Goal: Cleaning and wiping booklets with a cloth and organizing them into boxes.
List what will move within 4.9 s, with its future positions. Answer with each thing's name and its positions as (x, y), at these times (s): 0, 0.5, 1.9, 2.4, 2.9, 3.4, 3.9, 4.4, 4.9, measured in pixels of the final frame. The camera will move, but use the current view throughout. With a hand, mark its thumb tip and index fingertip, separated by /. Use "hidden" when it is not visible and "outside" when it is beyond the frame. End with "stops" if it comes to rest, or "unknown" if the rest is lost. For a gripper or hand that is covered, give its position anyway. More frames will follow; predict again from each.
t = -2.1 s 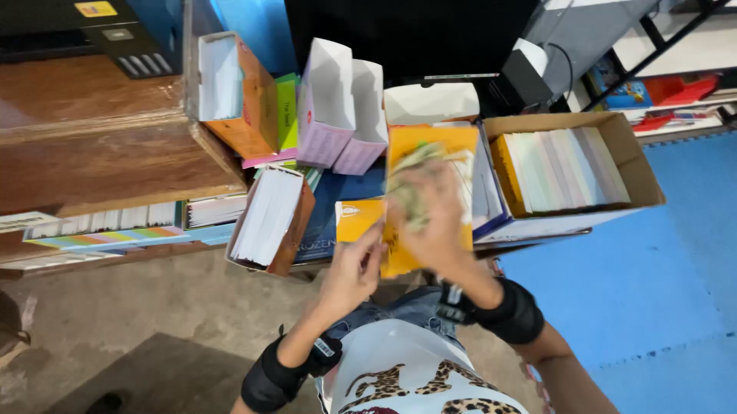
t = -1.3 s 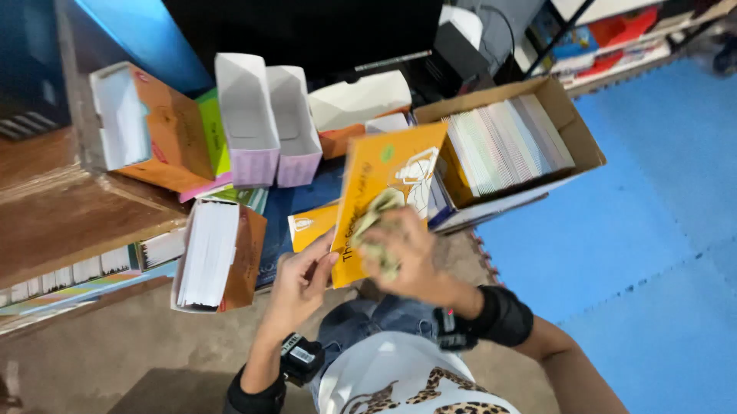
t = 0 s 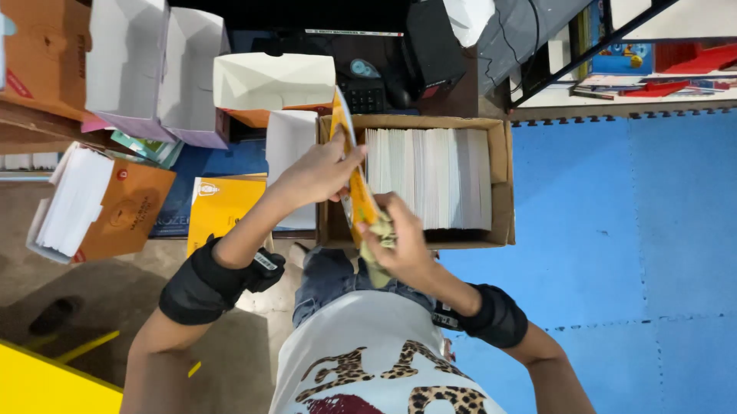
pale green cloth: (378, 244) (367, 227) (366, 245) (369, 247) (327, 266) (266, 288) (273, 225) (214, 232) (230, 240)
orange Golden Lamp booklet: (352, 173) (359, 168) (361, 177) (364, 180) (346, 196) stops
orange Golden Lamp booklet: (226, 213) (226, 213) (226, 213) (226, 213) (226, 213) (264, 215) (215, 218) (199, 244) (231, 238)
left hand: (365, 148)/(339, 134) (356, 169)/(353, 144) (353, 232)/(346, 175) (366, 238)/(352, 182) (256, 192)/(258, 152) (246, 239)/(219, 223) (193, 241)/(184, 204) (164, 253)/(174, 222) (185, 254)/(196, 218)
right hand: (366, 223)/(374, 204) (354, 233)/(361, 207) (362, 253)/(363, 237) (365, 257)/(366, 241) (331, 294)/(304, 275) (280, 317)/(251, 298) (267, 224)/(261, 203) (204, 238)/(193, 223) (224, 242)/(221, 227)

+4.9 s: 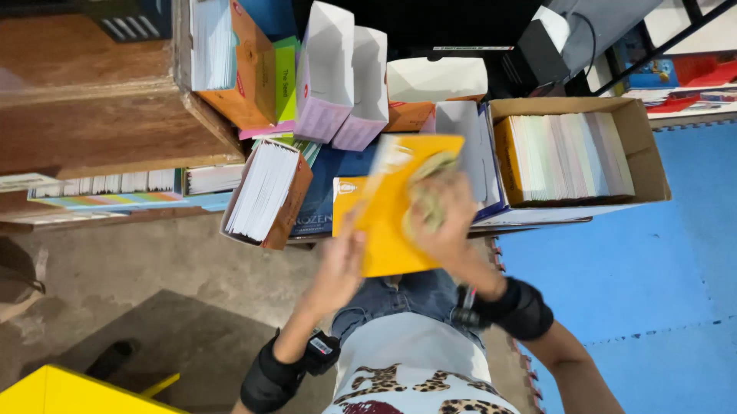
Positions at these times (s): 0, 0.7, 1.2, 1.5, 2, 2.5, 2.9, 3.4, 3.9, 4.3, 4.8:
pale green cloth: (430, 195) (444, 192) (473, 211) (457, 164) (432, 179) (452, 194) (579, 167) (560, 186) (508, 210) stops
orange Golden Lamp booklet: (405, 207) (431, 193) (400, 191) (392, 197) (398, 194) (460, 180) (535, 148) (565, 107) (543, 93) (500, 118) (462, 158)
left hand: (353, 231)/(351, 202) (410, 251)/(414, 208) (333, 211)/(305, 178) (346, 231)/(344, 200) (349, 236)/(349, 206) (391, 216)/(395, 186) (437, 162)/(454, 136) (530, 99)/(498, 112) (483, 152)/(476, 129) (465, 178)/(458, 153) (446, 194)/(437, 180)
right hand: (419, 201)/(424, 183) (439, 179)/(455, 144) (454, 189)/(462, 149) (442, 160)/(453, 140) (414, 194)/(420, 173) (434, 217)/(438, 195) (546, 165)/(557, 146) (545, 194)/(551, 178) (511, 231)/(498, 206) (507, 216)/(497, 196) (500, 221)/(493, 200)

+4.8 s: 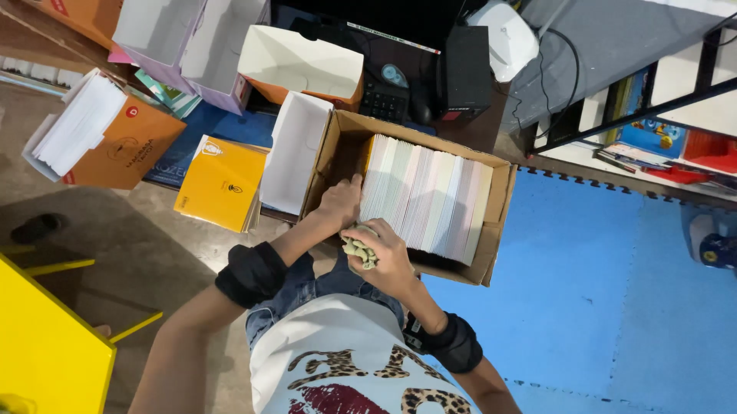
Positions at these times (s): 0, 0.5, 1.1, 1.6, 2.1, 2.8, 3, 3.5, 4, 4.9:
pale green cloth: (360, 248) (357, 248) (355, 248) (359, 246) (394, 236) (278, 215) (266, 187) (236, 180) (220, 191) (199, 217)
orange Golden Lamp booklet: (365, 173) (353, 167) (367, 171) (363, 173) (367, 201) stops
orange Golden Lamp booklet: (221, 184) (221, 184) (221, 184) (221, 184) (221, 184) (232, 194) (208, 196) (175, 194) (179, 204) (165, 191)
left hand: (358, 200)/(356, 182) (351, 197)/(341, 158) (356, 196)/(358, 168) (367, 193)/(357, 164) (249, 167)/(249, 146) (222, 204)/(221, 180) (200, 203)/(192, 161) (175, 211)/(165, 163) (168, 215)/(172, 172) (141, 191)/(167, 159)
right hand: (353, 255)/(346, 232) (350, 255)/(344, 232) (346, 251)/(342, 231) (354, 249)/(348, 226) (391, 230)/(396, 215) (274, 212)/(286, 185) (265, 181)/(274, 158) (232, 190)/(233, 165) (209, 192)/(228, 165) (193, 234)/(182, 210)

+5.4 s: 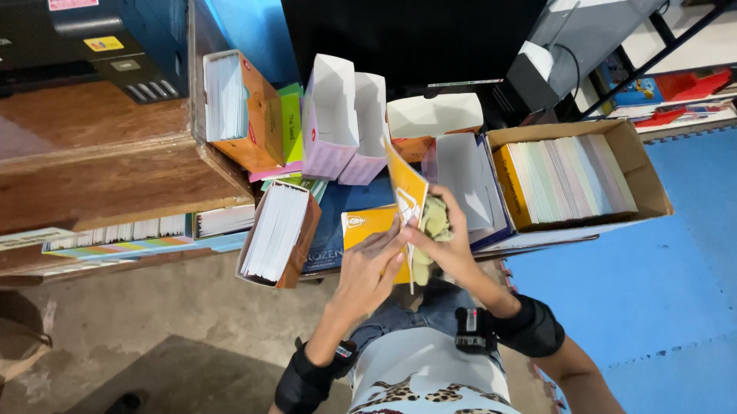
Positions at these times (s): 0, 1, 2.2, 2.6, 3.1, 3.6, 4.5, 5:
pale green cloth: (430, 232) (414, 238) (612, 174) (576, 187) (519, 210) (516, 213) (522, 211) (524, 206)
orange Golden Lamp booklet: (408, 205) (417, 203) (589, 133) (583, 133) (541, 133) (507, 145) (477, 169) (496, 177)
left hand: (401, 253)/(404, 223) (369, 260)/(370, 221) (492, 139)/(508, 102) (512, 123)/(449, 108) (493, 152)/(472, 107) (464, 182)/(455, 136) (460, 186)/(442, 164) (371, 214)/(363, 195)
right hand: (407, 230)/(424, 191) (402, 262)/(402, 235) (582, 174)/(593, 160) (566, 197)/(569, 184) (514, 221)/(513, 202) (509, 224)/(508, 204) (514, 223)/(514, 201) (516, 213)/(516, 196)

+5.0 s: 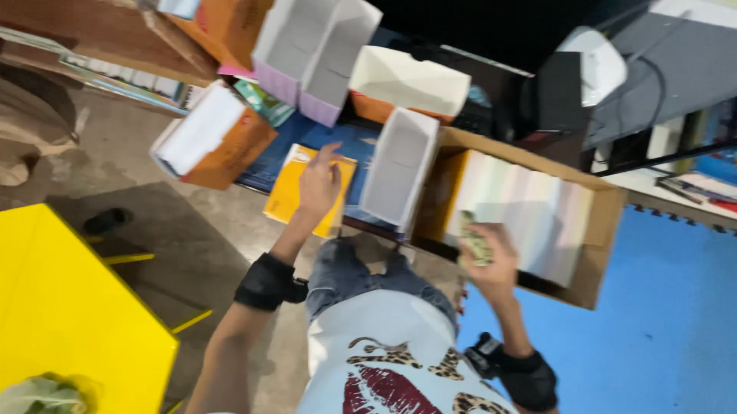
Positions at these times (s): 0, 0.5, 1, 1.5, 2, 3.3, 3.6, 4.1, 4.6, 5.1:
pale green cloth: (474, 241) (439, 222) (345, 169) (341, 164) (336, 160) (363, 218) (372, 179) (331, 188) (319, 203) (494, 250)
orange Golden Lamp booklet: (309, 190) (308, 194) (313, 194) (296, 193) (283, 180) (285, 144) (286, 158) (293, 157) (321, 151) (462, 147)
left hand: (336, 170)/(335, 147) (294, 205)/(278, 187) (288, 195)/(304, 168) (265, 181)/(296, 169) (247, 173)/(282, 160) (255, 153)/(248, 109) (257, 189)/(279, 159) (259, 194)/(281, 173) (278, 191)/(297, 170) (392, 204)/(408, 162)
right hand: (462, 244)/(471, 228) (431, 218)/(443, 206) (331, 173)/(350, 148) (324, 173)/(336, 150) (314, 171)/(329, 147) (346, 202)/(366, 174) (353, 174)/(377, 152) (317, 194)/(326, 174) (295, 225)/(304, 203) (503, 230)/(531, 217)

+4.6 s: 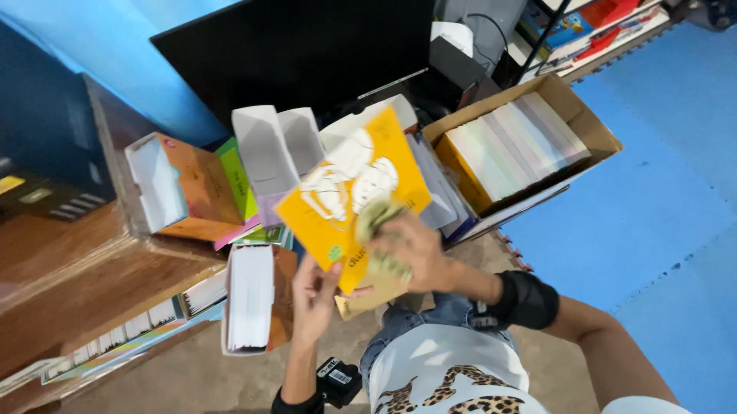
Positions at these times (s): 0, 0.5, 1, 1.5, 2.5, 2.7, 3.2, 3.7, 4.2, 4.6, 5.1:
pale green cloth: (382, 236) (517, 160) (552, 112) (484, 152) (489, 158) (490, 156) (501, 152) (497, 156) (504, 148) (449, 182) (399, 204)
orange Golden Lamp booklet: (354, 198) (465, 97) (526, 79) (479, 154) (436, 173) (435, 175) (421, 182) (437, 174) (446, 153) stops
pale yellow cat booklet: (371, 293) (371, 293) (371, 293) (371, 293) (371, 293) (371, 293) (371, 293) (371, 293) (371, 293) (348, 261) (363, 247)
left hand: (340, 264)/(338, 237) (436, 183)/(417, 152) (469, 156)/(422, 115) (477, 194)/(427, 165) (431, 196)/(404, 181) (437, 196)/(400, 181) (414, 203)/(388, 184) (434, 192)/(407, 173) (373, 201)/(368, 178) (343, 282)/(314, 288) (339, 264)/(327, 245)
right hand: (378, 271)/(374, 244) (511, 141)/(515, 122) (530, 106)/(536, 70) (474, 152)/(466, 131) (478, 155)/(474, 140) (480, 153)/(475, 137) (490, 148)/(485, 133) (486, 152)/(483, 136) (493, 144)/(491, 126) (438, 182)/(437, 163) (388, 203)/(387, 182)

